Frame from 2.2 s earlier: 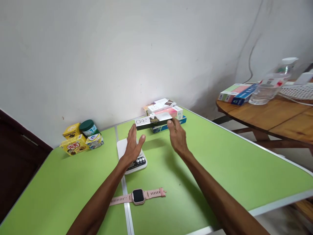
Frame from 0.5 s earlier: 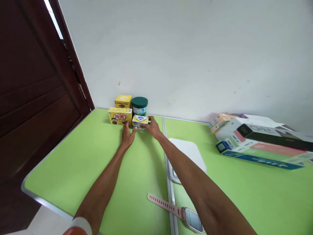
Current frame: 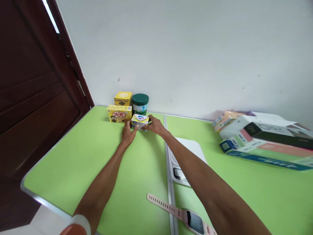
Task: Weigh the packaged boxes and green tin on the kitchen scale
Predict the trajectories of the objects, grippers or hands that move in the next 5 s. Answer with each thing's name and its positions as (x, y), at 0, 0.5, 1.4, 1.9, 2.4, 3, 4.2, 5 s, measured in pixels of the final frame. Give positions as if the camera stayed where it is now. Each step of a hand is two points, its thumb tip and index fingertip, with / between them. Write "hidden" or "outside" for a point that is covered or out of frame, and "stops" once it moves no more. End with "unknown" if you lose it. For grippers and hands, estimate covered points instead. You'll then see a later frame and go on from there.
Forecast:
yellow and white soap pack: (140, 122) (140, 133) (185, 144) (192, 150) (192, 150) (192, 150) (301, 186) (294, 171)
left hand: (137, 125)/(134, 121) (137, 139)/(133, 129) (180, 157)/(172, 140) (184, 161)/(171, 134) (155, 140)/(153, 136) (180, 159)/(167, 135) (294, 201)/(281, 177) outside/(280, 163)
right hand: (142, 129)/(146, 121) (144, 142)/(146, 131) (191, 159)/(195, 147) (207, 166)/(204, 142) (236, 163)/(220, 158) (213, 164)/(215, 145) outside outside

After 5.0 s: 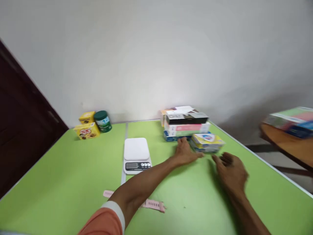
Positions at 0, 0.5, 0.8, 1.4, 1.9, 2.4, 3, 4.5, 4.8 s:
long yellow snack box: (87, 131) (87, 131) (87, 131) (91, 132) (89, 143) (134, 140) (137, 142) (179, 140) (178, 139)
left hand: (207, 157)/(190, 138) (94, 142)/(81, 137) (89, 138)/(77, 136) (90, 139)/(83, 134) (85, 153)/(78, 147) (123, 160)/(118, 145) (112, 152)/(109, 146) (175, 160)/(164, 138) (165, 156)/(157, 135)
right hand: (213, 154)/(217, 151) (161, 143)/(161, 139) (97, 150)/(102, 142) (94, 146)/(100, 132) (94, 161)/(102, 141) (146, 155)/(149, 140) (160, 159)/(159, 150) (178, 152)/(186, 142) (181, 155)/(184, 146)

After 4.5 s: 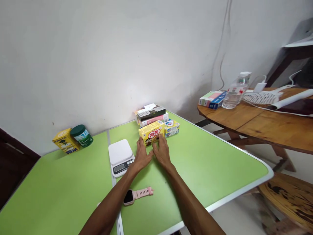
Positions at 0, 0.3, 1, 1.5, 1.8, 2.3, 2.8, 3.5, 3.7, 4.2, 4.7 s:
round green tin: (82, 136) (82, 136) (82, 136) (81, 140) (79, 145) (109, 139) (116, 140) (116, 141) (116, 141) (117, 137) (172, 138)
left hand: (153, 150)/(141, 135) (144, 149)/(134, 133) (92, 147)/(80, 145) (93, 145)/(78, 145) (93, 149)/(80, 149) (121, 150)/(109, 142) (124, 154)/(110, 140) (96, 159)/(95, 157) (102, 158)/(96, 152) (125, 144)/(113, 136) (180, 153)/(162, 132)
right hand: (154, 143)/(157, 133) (156, 144)/(157, 137) (87, 131)/(90, 132) (85, 127)/(84, 136) (82, 135)/(84, 142) (116, 134)/(114, 135) (128, 135)/(124, 135) (130, 147)/(133, 142) (121, 151)/(130, 137) (118, 148)/(125, 133) (167, 149)/(177, 137)

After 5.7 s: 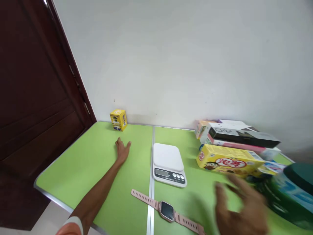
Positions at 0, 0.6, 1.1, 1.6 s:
yellow cube box: (119, 119) (119, 118) (118, 132) (120, 144)
left hand: (130, 141)/(121, 135) (125, 126)/(114, 123) (124, 147)/(113, 139) (123, 157)/(117, 152)
right hand: (214, 181)/(229, 171) (123, 146)/(127, 138) (119, 144)/(127, 136) (123, 153)/(126, 146)

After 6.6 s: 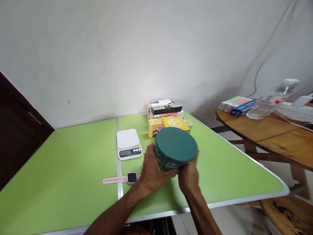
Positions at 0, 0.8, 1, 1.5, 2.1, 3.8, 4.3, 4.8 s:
round green tin: (176, 149) (126, 129) (126, 130) (126, 130) (122, 129) (92, 118) stops
yellow cube box: (175, 124) (175, 124) (175, 124) (175, 124) (175, 124) (175, 124) (175, 132) (158, 127)
left hand: (177, 168)/(158, 143) (131, 141)/(122, 130) (128, 143)/(117, 128) (108, 141)/(104, 138) (129, 138)/(119, 129) (101, 127)/(91, 123) (176, 152)/(163, 133) (158, 149)/(147, 130)
right hand: (184, 147)/(169, 140) (135, 124)/(127, 127) (138, 128)/(132, 128) (144, 137)/(141, 136) (128, 135)/(129, 127) (196, 143)/(196, 136) (187, 138)/(176, 136) (159, 139)/(158, 137)

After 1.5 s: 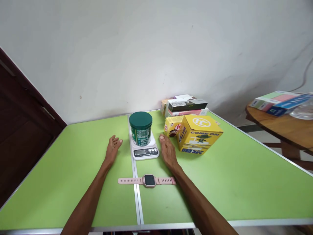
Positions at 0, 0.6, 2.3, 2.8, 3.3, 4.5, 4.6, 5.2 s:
round green tin: (141, 129) (137, 127) (103, 114) stops
yellow cube box: (199, 134) (199, 134) (199, 134) (201, 133) (183, 126) (141, 128) (141, 128) (136, 126)
left hand: (121, 139)/(116, 135) (145, 137)/(133, 127) (113, 124)/(103, 119) (203, 156)/(184, 132) (182, 151)/(167, 130) (127, 142)/(121, 136) (132, 143)/(120, 135) (148, 136)/(127, 127)
right hand: (162, 137)/(157, 135) (146, 134)/(145, 125) (238, 149)/(236, 140) (219, 141)/(200, 137) (184, 140)/(180, 137) (166, 136)/(161, 138) (164, 136)/(160, 134) (147, 143)/(146, 129)

